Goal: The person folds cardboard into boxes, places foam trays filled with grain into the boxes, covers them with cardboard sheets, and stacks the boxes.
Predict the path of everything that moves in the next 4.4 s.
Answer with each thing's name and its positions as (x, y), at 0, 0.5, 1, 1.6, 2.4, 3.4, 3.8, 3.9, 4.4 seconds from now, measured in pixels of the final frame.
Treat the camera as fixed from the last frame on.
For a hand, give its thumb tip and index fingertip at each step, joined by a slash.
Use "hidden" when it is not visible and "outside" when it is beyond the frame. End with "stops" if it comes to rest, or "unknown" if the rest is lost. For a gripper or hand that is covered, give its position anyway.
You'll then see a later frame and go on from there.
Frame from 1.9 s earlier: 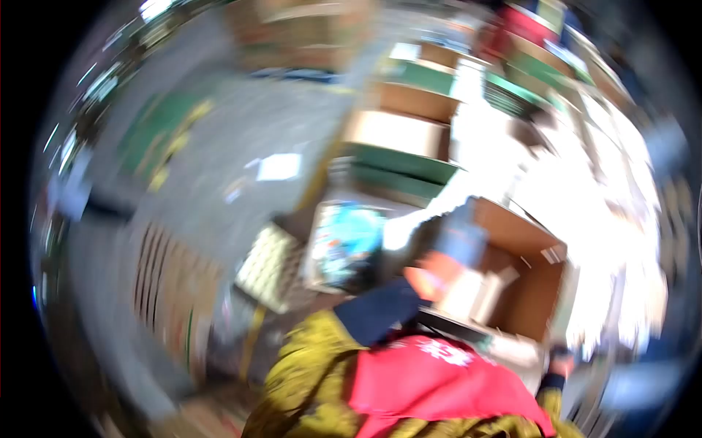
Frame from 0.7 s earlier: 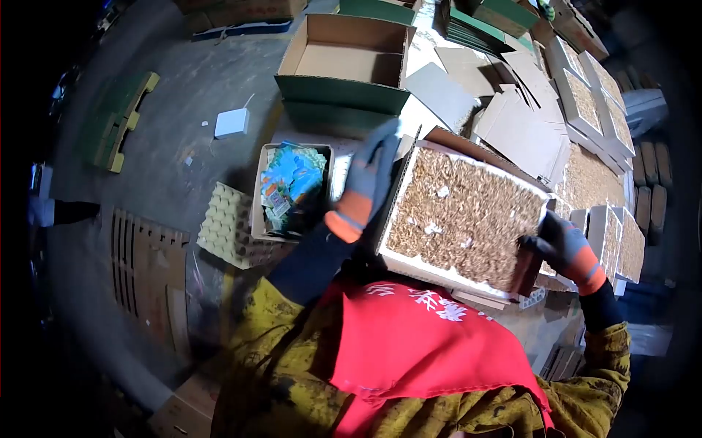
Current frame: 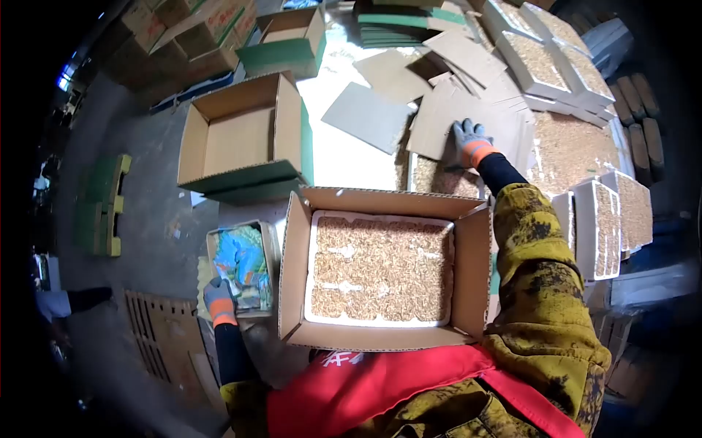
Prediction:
green and brown cardboard box: (384, 269) (384, 269) (384, 269) (391, 272) (334, 82) (233, 110) stops
green and brown cardboard box: hidden hidden hidden (484, 321) (484, 321) (415, 285) (487, 347) (443, 263) outside
brown cardboard sheet: (452, 123) (449, 124) (379, 218) (380, 281) (341, 98) hidden hidden hidden hidden
left hand: (225, 279)/(221, 278) (225, 286)/(224, 285) (291, 303)/(287, 272) (328, 281)/(325, 261) (178, 180)/(194, 167) (324, 253)/(304, 230) (237, 262)/(223, 234) (233, 288)/(208, 245) (308, 295)/(300, 275)
right hand: (460, 151)/(456, 122) (474, 148)/(459, 133) (449, 277)/(409, 253) (472, 280)/(477, 245) (378, 108)/(377, 100) (480, 265)/(504, 253) (539, 261)/(544, 244) (546, 266)/(542, 250) (448, 339)/(482, 302)

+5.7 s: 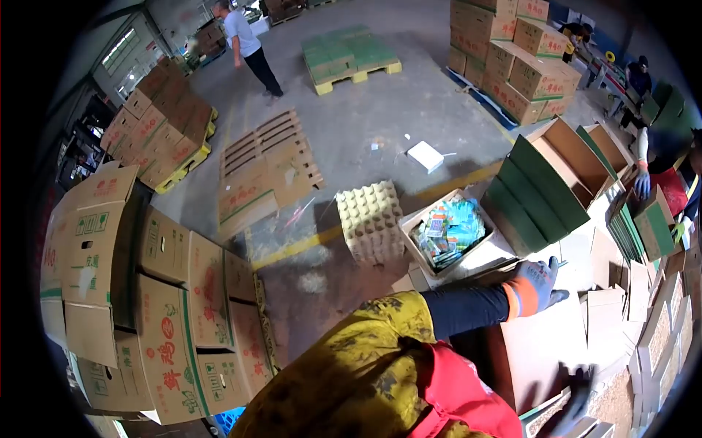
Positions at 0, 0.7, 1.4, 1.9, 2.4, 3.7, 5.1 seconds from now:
green and brown cardboard box: (537, 350) (527, 332) (521, 322) (520, 324) (476, 363) (518, 362) (539, 346)
white foam tray of grain: outside outside outside outside (551, 367) (510, 360) hidden
brown cardboard sheet: (608, 330) (608, 330) (608, 330) (608, 330) (608, 330) (607, 319) (536, 344)
left hand: (563, 293)/(553, 253) (544, 294)/(555, 285) (544, 285)/(549, 272) (550, 294)/(556, 279) (560, 303)/(564, 306) (423, 233)/(424, 225) (529, 348)/(518, 302)
right hand: (568, 384)/(575, 370) (509, 414)/(524, 407) outside outside (581, 431)/(594, 414) (602, 352)/(610, 339) (557, 383)/(562, 372)

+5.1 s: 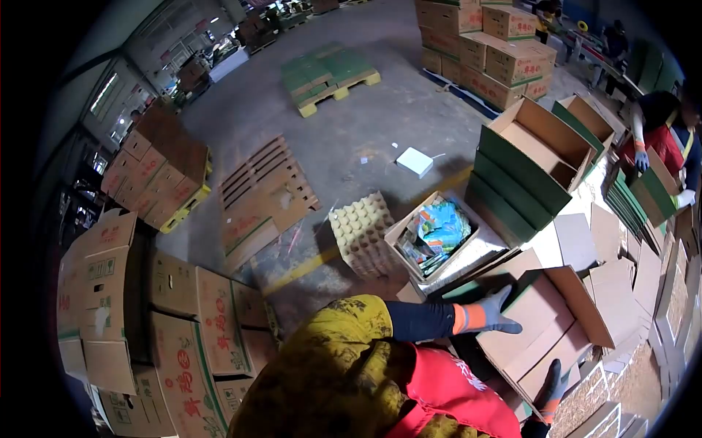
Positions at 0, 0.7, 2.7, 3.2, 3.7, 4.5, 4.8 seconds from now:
green and brown cardboard box: (537, 328) (617, 182) (544, 123) stops
green and brown cardboard box: (494, 274) (494, 274) (513, 329) (536, 333) (509, 342) (511, 321) (506, 317)
brown cardboard sheet: (532, 326) (631, 185) hidden hidden hidden hidden hidden
left hand: (518, 329)/(505, 285) (478, 125)/(489, 134) (512, 282)/(505, 248) (542, 319)/(573, 256) (533, 323)/(534, 315) (507, 334)/(501, 311) (514, 312)/(507, 290)
right hand: (558, 365)/(564, 353) (631, 234)/(619, 221) (556, 370)/(557, 366) (578, 397)/(585, 385) (535, 365)/(582, 335) (508, 412)/(529, 365) (559, 339)/(582, 312)

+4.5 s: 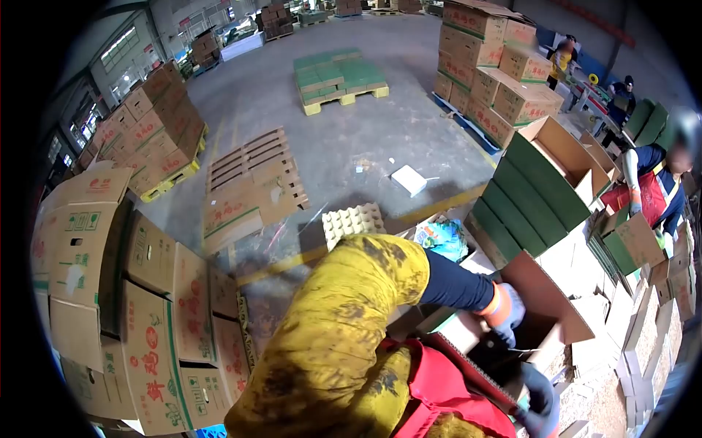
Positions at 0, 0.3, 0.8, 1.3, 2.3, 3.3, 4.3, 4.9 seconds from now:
green and brown cardboard box: (516, 334) (514, 329) (498, 341) (561, 340) (538, 363) (543, 375) stops
white foam tray of grain: outside outside outside outside outside (543, 375) (551, 369) (551, 369)
brown cardboard sheet: (594, 338) (594, 338) (594, 338) (594, 338) (594, 338) (594, 338) (599, 341) (539, 370)
left hand: (509, 346)/(501, 327) (516, 327)/(510, 309) (517, 302)/(508, 249) (539, 311)/(550, 277) (520, 301)/(532, 284) (454, 254)/(440, 238) (532, 277)/(529, 270) (524, 317)/(538, 305)
right hand: (517, 410)/(532, 370) (557, 349)/(579, 326) (536, 374)/(536, 366) (571, 393)/(576, 380) outside (549, 409)/(555, 416) (610, 362)/(615, 352) (526, 419)/(529, 408)

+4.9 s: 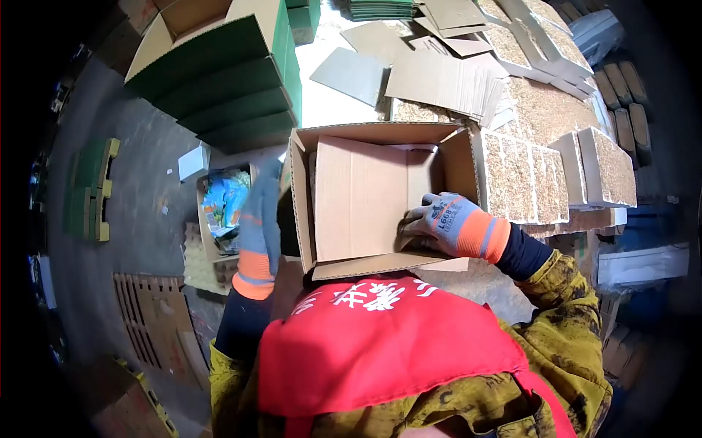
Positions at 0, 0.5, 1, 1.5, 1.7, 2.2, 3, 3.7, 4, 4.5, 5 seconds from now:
green and brown cardboard box: (384, 199) (368, 176) (439, 88) outside (206, 8) (200, 4) stops
green and brown cardboard box: (355, 193) (355, 193) (355, 193) (355, 193) (355, 193) (351, 187) (381, 156) (343, 144) (373, 180) (379, 188) (376, 154)
brown cardboard sheet: (362, 199) (364, 188) (288, 72) outside hidden hidden hidden hidden hidden hidden hidden
left hand: (272, 196)/(273, 168) (348, 200)/(309, 186) (219, 123)/(216, 101) (141, 99)/(152, 83) (147, 97)/(145, 89) (300, 178)/(270, 171) (299, 130)/(276, 111) (252, 128)/(237, 127) (361, 184)/(345, 180) (331, 154)/(284, 114) (264, 130)/(274, 112)
right hand: (425, 238)/(413, 226) (426, 186)/(424, 166) (481, 134)/(461, 123) outside (289, 15)/(284, 9) (443, 176)/(442, 177) (505, 154)/(509, 146) (444, 227)/(434, 217) (422, 262)/(411, 216) (416, 190)/(417, 152) (479, 203)/(483, 188)

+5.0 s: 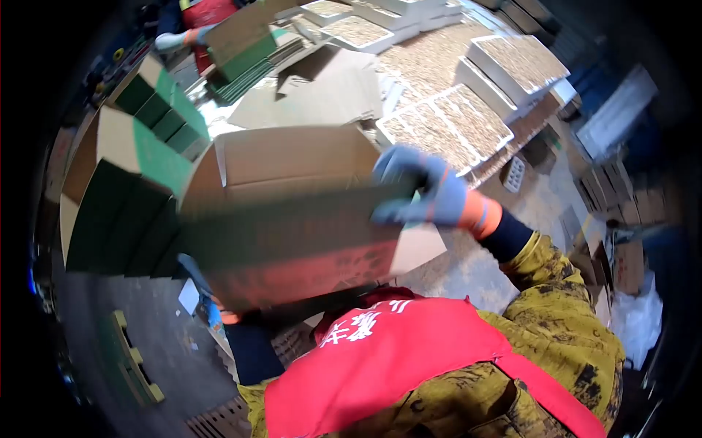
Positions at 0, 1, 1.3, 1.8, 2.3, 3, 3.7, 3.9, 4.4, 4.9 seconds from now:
green and brown cardboard box: (291, 224) (308, 233) (319, 217) (346, 261) (315, 218) stops
white foam tray of grain: (426, 137) (426, 125) (421, 113) (301, 231) (323, 224) (318, 227) stops
brown cardboard sheet: (324, 101) (324, 101) (324, 101) (324, 101) (324, 101) (302, 112) (299, 101) (318, 105) (324, 108) (321, 111)
small plastic packet: hidden hidden hidden hidden hidden hidden (216, 343) (211, 325) hidden hidden
left hand: (205, 262)/(206, 240) (246, 248)/(245, 236) (256, 227)/(239, 223) (240, 234)/(255, 216) (215, 340)/(206, 336) (232, 331)/(222, 334) (224, 340)/(218, 340) (223, 323)/(216, 327) (235, 333)/(225, 332) (243, 331)/(234, 333)
right hand: (388, 209)/(385, 192) (443, 145)/(459, 150) (491, 153)/(478, 139) (382, 191)/(374, 159) (370, 202)/(377, 188) (332, 116)/(318, 109) (332, 108)/(320, 100) (354, 116)/(343, 107) (370, 132)/(355, 120) (365, 135)/(353, 122)

